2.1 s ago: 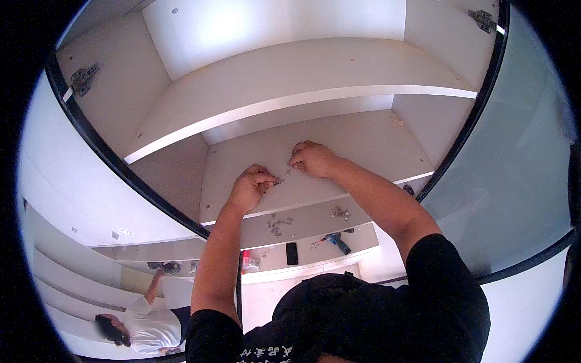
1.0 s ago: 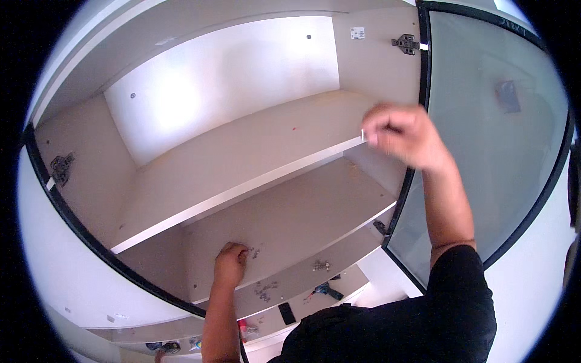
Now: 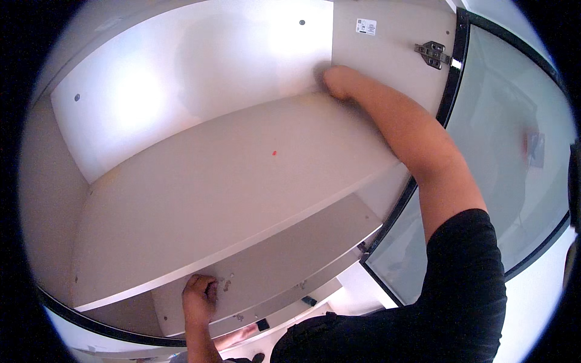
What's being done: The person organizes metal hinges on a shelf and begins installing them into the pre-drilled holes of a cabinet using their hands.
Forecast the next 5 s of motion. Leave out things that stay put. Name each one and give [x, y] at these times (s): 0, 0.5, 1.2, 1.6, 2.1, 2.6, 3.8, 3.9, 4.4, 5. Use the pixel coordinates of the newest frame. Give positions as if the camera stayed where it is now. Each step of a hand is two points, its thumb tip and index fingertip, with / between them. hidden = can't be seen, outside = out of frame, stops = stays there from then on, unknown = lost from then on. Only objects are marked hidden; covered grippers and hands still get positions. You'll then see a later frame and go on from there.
left hand: [214, 287]/[212, 283] [212, 288]/[211, 283] [213, 286]/[210, 281] [203, 288]/[200, 284] [206, 301]/[202, 292] [214, 327]/[211, 321] [84, 186]/[85, 186] [84, 185]/[85, 184] [83, 191]/[82, 188] [84, 193]/[85, 193]
right hand: [334, 90]/[334, 88] [334, 93]/[333, 92] [329, 93]/[321, 90] [322, 96]/[323, 94] [334, 92]/[323, 88] [328, 96]/[321, 95] [332, 92]/[321, 92] [334, 92]/[323, 92] [334, 93]/[325, 94] [335, 92]/[328, 91]

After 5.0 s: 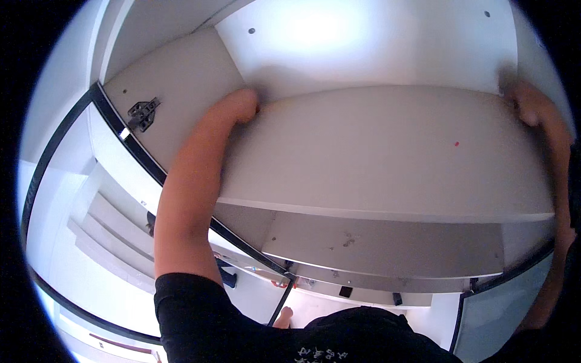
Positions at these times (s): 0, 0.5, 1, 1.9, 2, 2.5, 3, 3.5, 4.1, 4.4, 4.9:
left hand: [247, 117]/[248, 117] [245, 123]/[245, 123] [254, 114]/[252, 113] [229, 192]/[227, 174] [232, 188]/[231, 171] [235, 189]/[236, 175] [241, 188]/[239, 176] [238, 188]/[237, 177] [237, 186]/[237, 176] [233, 189]/[230, 180] [235, 191]/[233, 180]
right hand: [513, 108]/[506, 103] [506, 107]/[501, 103] [514, 109]/[506, 103] [408, 263]/[415, 258] [375, 256]/[376, 248] [362, 240]/[365, 234] [182, 151]/[182, 143] [336, 240]/[333, 233] [331, 248]/[334, 242] [191, 227]/[193, 217] [145, 68]/[150, 65]

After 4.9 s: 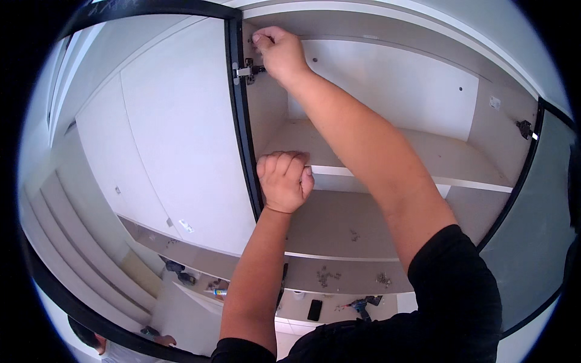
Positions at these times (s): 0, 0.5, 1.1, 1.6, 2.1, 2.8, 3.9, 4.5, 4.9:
left hand: [307, 168]/[306, 158] [306, 167]/[305, 157] [306, 168]/[305, 157] [305, 168]/[305, 158] [307, 167]/[306, 157] [309, 168]/[308, 158] [304, 168]/[305, 159] [303, 165]/[303, 156] [290, 169]/[291, 158]
right hand: [253, 36]/[252, 37] [247, 38]/[248, 37] [248, 42]/[248, 38] [262, 57]/[251, 41] [263, 52]/[259, 46] [258, 40]/[256, 45] [250, 39]/[260, 55] [375, 234]/[380, 228] [354, 244]/[353, 238]

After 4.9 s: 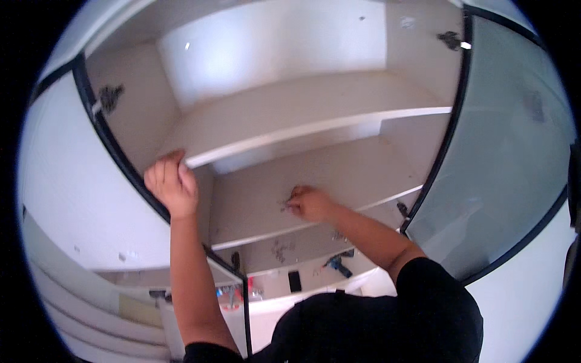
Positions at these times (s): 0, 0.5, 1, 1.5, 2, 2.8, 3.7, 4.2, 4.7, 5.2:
small grey screw cap: hidden hidden hidden [281, 206] [329, 146] [438, 11] outside hidden hidden hidden
left hand: [183, 165]/[181, 153] [181, 164]/[180, 152] [182, 158]/[182, 148] [177, 160]/[179, 149] [170, 168]/[169, 156] [165, 165]/[161, 158] [167, 166]/[161, 159] [167, 167]/[160, 160] [166, 166]/[160, 160] [158, 167]/[155, 160]
right hand: [292, 211]/[289, 204] [322, 207]/[326, 204] [339, 192]/[341, 189] [287, 215]/[285, 208] [285, 233]/[280, 220] [440, 14]/[437, 10] outside outside outside [366, 27]/[368, 36]

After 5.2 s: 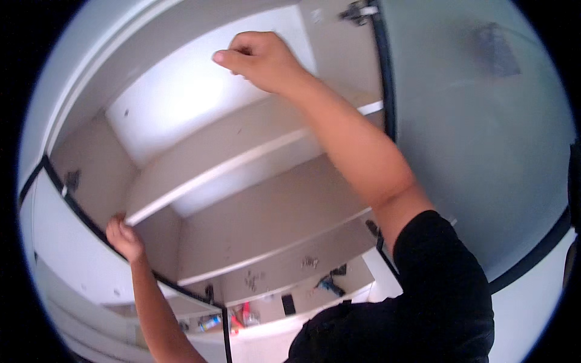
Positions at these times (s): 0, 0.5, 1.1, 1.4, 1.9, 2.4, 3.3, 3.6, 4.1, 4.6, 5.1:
small grey screw cap: hidden hidden [241, 230] [249, 225] [273, 208] [243, 175] [214, 146] [206, 138] [311, 18] outside outside
left hand: [122, 222]/[121, 216] [126, 216]/[127, 209] [127, 218]/[127, 210] [125, 224]/[123, 216] [128, 218]/[127, 210] [217, 206]/[209, 194] [207, 147]/[205, 144] [202, 140]/[200, 136] [309, 20]/[309, 23] outside outside
right hand: [216, 61]/[232, 66] [249, 252]/[248, 247] [247, 230]/[247, 229] [263, 265]/[263, 255] [277, 212]/[277, 205] [249, 179]/[249, 174] [294, 112]/[303, 112] [299, 130]/[303, 119] [299, 148]/[295, 127] [300, 146]/[288, 129] [300, 143]/[289, 127]

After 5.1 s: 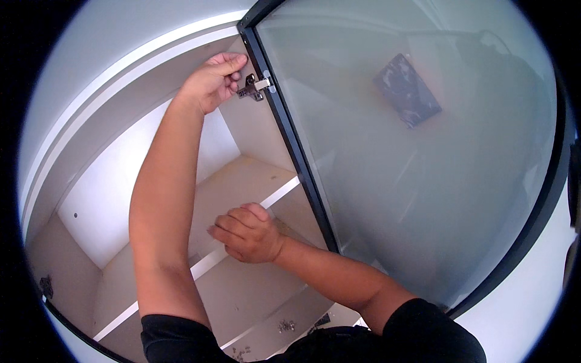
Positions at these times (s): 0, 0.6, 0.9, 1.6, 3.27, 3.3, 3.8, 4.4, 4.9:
left hand: [245, 56]/[242, 60] [249, 54]/[235, 68] [217, 69]/[209, 90] [155, 298]/[138, 278] [225, 358]/[234, 357] [230, 356]/[236, 355] outside/[254, 362] outside outside
right hand: [228, 240]/[213, 229] [228, 241]/[213, 231] [232, 240]/[214, 226] [245, 225]/[231, 215] [208, 346]/[202, 329] [209, 347]/[202, 330] [280, 355]/[271, 349] [292, 319]/[291, 304] [289, 311]/[291, 299]

